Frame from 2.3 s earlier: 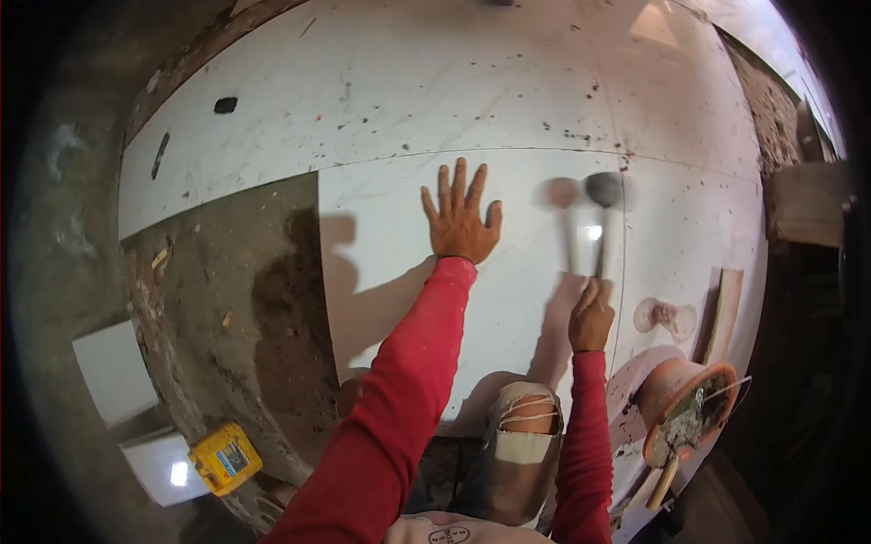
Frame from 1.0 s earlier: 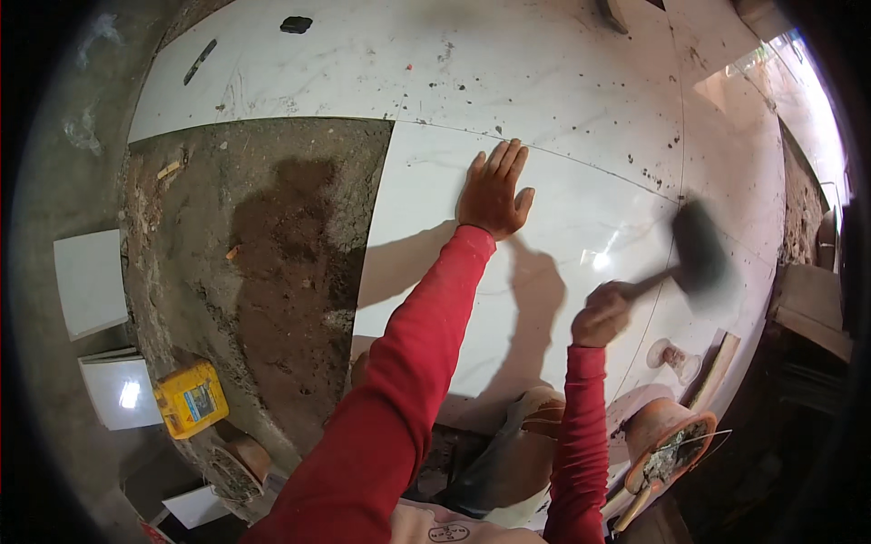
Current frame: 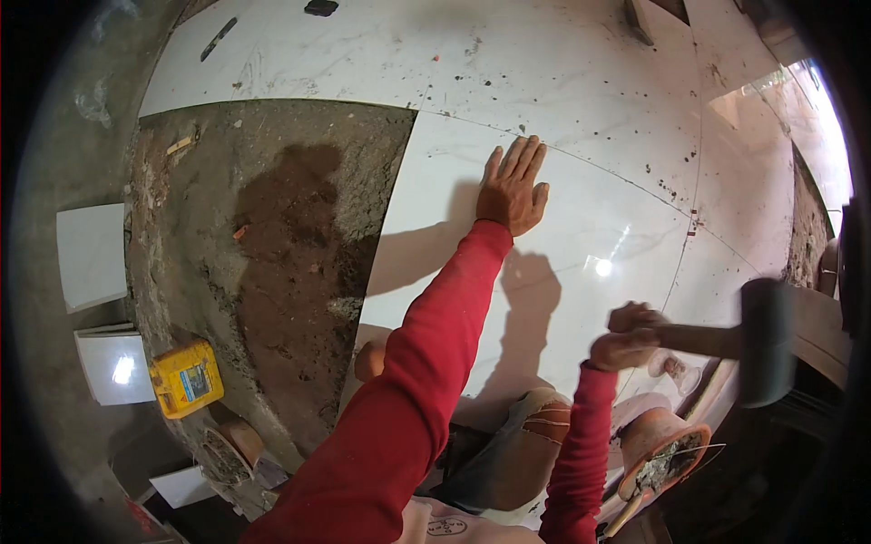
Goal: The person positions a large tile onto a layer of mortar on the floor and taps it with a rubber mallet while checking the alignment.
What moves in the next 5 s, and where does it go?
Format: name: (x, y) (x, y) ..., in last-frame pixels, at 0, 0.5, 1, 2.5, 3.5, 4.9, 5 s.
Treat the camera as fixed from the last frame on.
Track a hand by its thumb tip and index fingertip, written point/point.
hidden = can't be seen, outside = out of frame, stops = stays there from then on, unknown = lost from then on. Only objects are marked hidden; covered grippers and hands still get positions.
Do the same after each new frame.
rubber mallet with wooden handle: (746, 343) (632, 248) (617, 299) (634, 315) (567, 260) (604, 236) (675, 304)
left hand: (541, 186)/(538, 147) (545, 187)/(545, 147) (532, 204)/(530, 164) (523, 199)/(522, 157) (496, 186)/(488, 142) (432, 258)/(416, 222) (438, 256)/(421, 219)
right hand: (633, 315)/(617, 307) (610, 314)/(606, 317) (599, 314)/(592, 328) (614, 325)/(619, 315) (567, 264)/(581, 256) (577, 311)/(568, 308) (607, 326)/(591, 320)

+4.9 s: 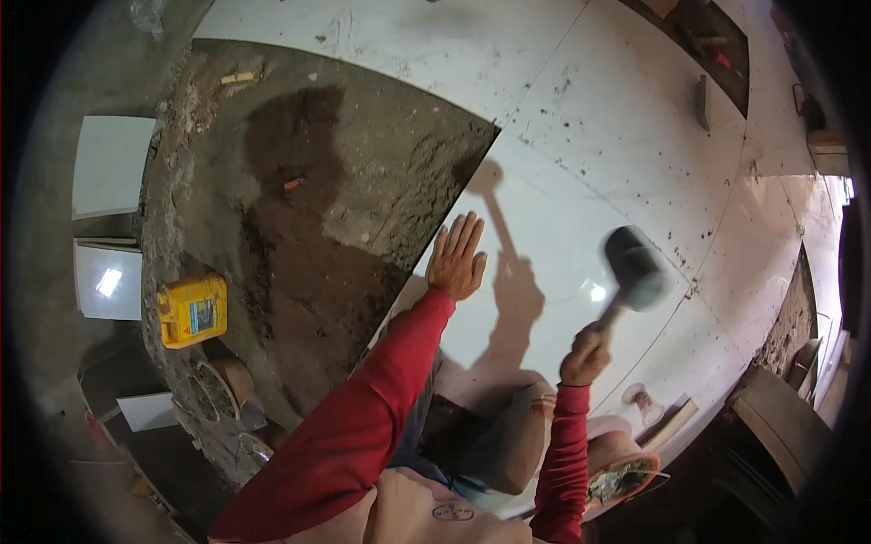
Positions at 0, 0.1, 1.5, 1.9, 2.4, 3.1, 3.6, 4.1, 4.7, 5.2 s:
rubber mallet with wooden handle: (627, 283) (665, 350) (558, 388) (536, 403) (578, 425) (558, 417) (574, 454) (529, 422) (584, 432) (530, 355)
left hand: (481, 257)/(477, 223) (488, 257)/(483, 222) (507, 342)/(514, 320) (495, 336)/(503, 316) (490, 354)/(500, 336) (492, 351)/(503, 334) (491, 354)/(502, 336) (492, 362)/(503, 345) (455, 413)/(456, 384) (462, 411)/(457, 377)
right hand: (591, 334)/(583, 330) (611, 352)/(599, 344) (519, 428)/(523, 425) (503, 432)/(506, 436) (518, 451)/(520, 450) (513, 448)/(515, 446) (520, 464)/(523, 459) (502, 449)/(507, 446) (525, 430)/(527, 423) (506, 403)/(513, 396)

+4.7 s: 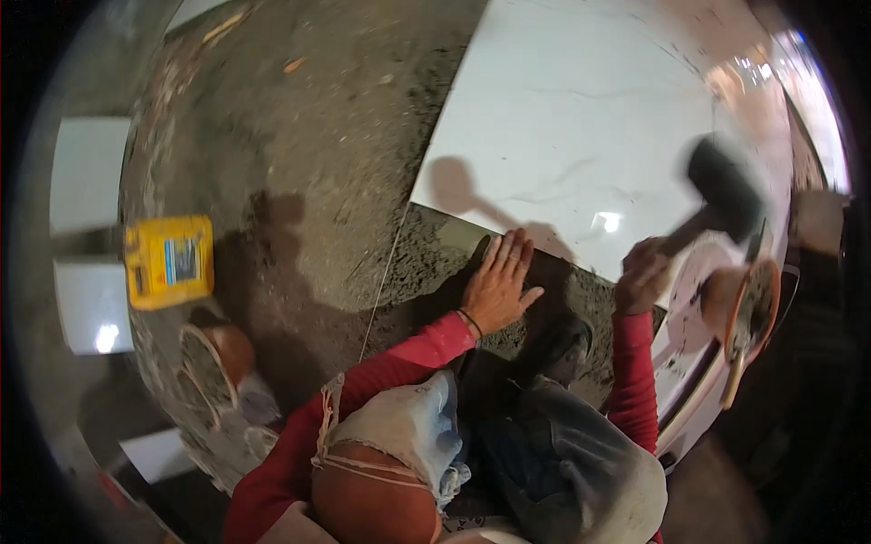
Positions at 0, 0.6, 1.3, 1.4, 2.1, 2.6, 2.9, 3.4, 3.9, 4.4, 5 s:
rubber mallet with wooden handle: (712, 207) (609, 135) (556, 186) (611, 146) (537, 220) (566, 176) (593, 180) (707, 248) (569, 219) (629, 185) (683, 152)
left hand: (540, 288)/(530, 240) (549, 281)/(526, 235) (553, 283)/(534, 239) (537, 270)/(522, 231) (425, 247)/(427, 203) (416, 250)/(418, 208) (434, 248)/(433, 208) (444, 245)/(443, 205) (452, 244)/(449, 201) (444, 248)/(444, 206) (461, 242)/(443, 208)
right hand: (646, 250)/(641, 246) (609, 218)/(610, 216) (583, 242)/(588, 245) (607, 229)/(604, 225) (553, 272)/(556, 261) (552, 259)/(564, 244) (565, 267)/(569, 263) (606, 280)/(593, 262) (569, 275)/(573, 261) (608, 264)/(600, 265) (630, 207)/(630, 194)

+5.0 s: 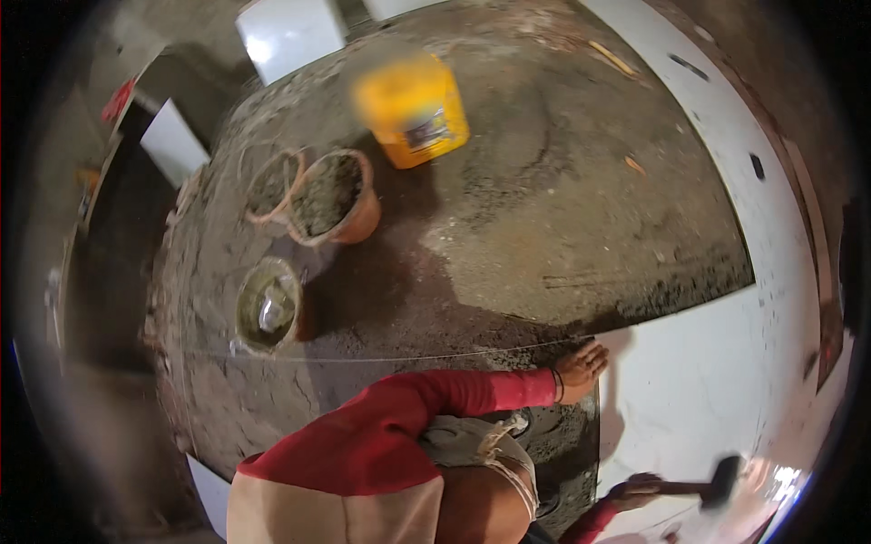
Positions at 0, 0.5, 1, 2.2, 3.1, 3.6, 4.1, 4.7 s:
rubber mallet with wooden handle: (709, 486) (682, 439) (731, 405) hidden (725, 424) (757, 417) (782, 436) (747, 397)
yellow plastic jerrycan: (411, 112) (422, 104) (460, 130) (433, 123) stops
left hand: (580, 380)/(602, 354) (468, 74)/(438, 47) (499, 95)/(490, 95) (503, 428)/(545, 409) (711, 374)/(726, 354) (721, 346)/(734, 325) (722, 348)/(732, 326) (720, 356)/(732, 334)
right hand: (656, 478)/(662, 472) (636, 476)/(640, 480) (676, 466)/(670, 468) (698, 374)/(696, 370) (707, 458)/(706, 460) (735, 435)/(734, 440) (763, 440)/(748, 433) (736, 421)/(721, 429)

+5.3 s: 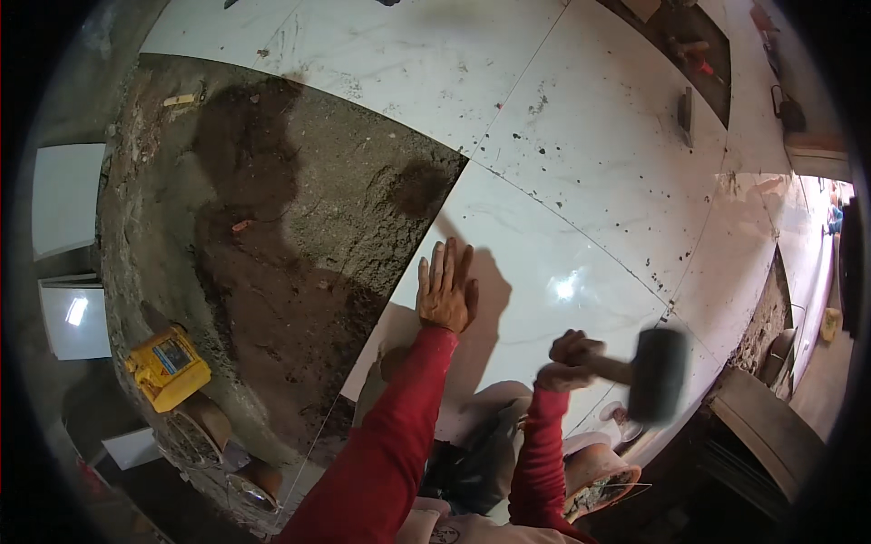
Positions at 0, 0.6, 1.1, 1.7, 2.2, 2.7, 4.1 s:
rubber mallet with wooden handle: (642, 374) (612, 265) (582, 324) (503, 274) (451, 307) (484, 325) (462, 303)
left hand: (477, 283)/(472, 248) (474, 281)/(463, 245) (480, 282)/(465, 245) (433, 215)/(456, 183) (423, 202)/(458, 176) (437, 216)/(474, 189) (432, 210)/(462, 187)
right hand: (586, 362)/(566, 347) (566, 319)/(549, 317) (546, 324)/(535, 324) (501, 324)/(505, 316) (476, 348)/(484, 339) (481, 357)/(485, 361) (462, 334)/(470, 334)

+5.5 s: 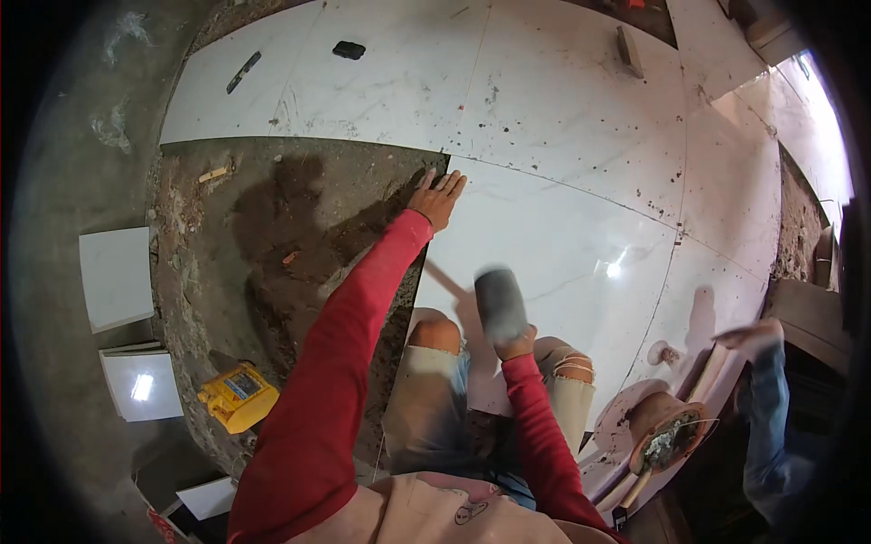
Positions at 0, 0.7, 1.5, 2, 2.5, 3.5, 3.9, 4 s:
rubber mallet with wooden handle: (502, 310) (496, 287) (605, 320) (614, 327) (583, 346) (588, 362) stops
left hand: (439, 207)/(458, 178) (437, 193)/(452, 155) (539, 241)/(554, 213) (655, 254)/(666, 222) (655, 254)/(670, 225) (648, 285)/(665, 261) (646, 279)/(663, 254) (650, 269)/(666, 244)
right hand: (496, 319)/(503, 323) (512, 304)/(517, 304) (591, 341)/(592, 347) (595, 373)/(598, 375) (575, 385)/(580, 391) (569, 391)/(567, 396) stops

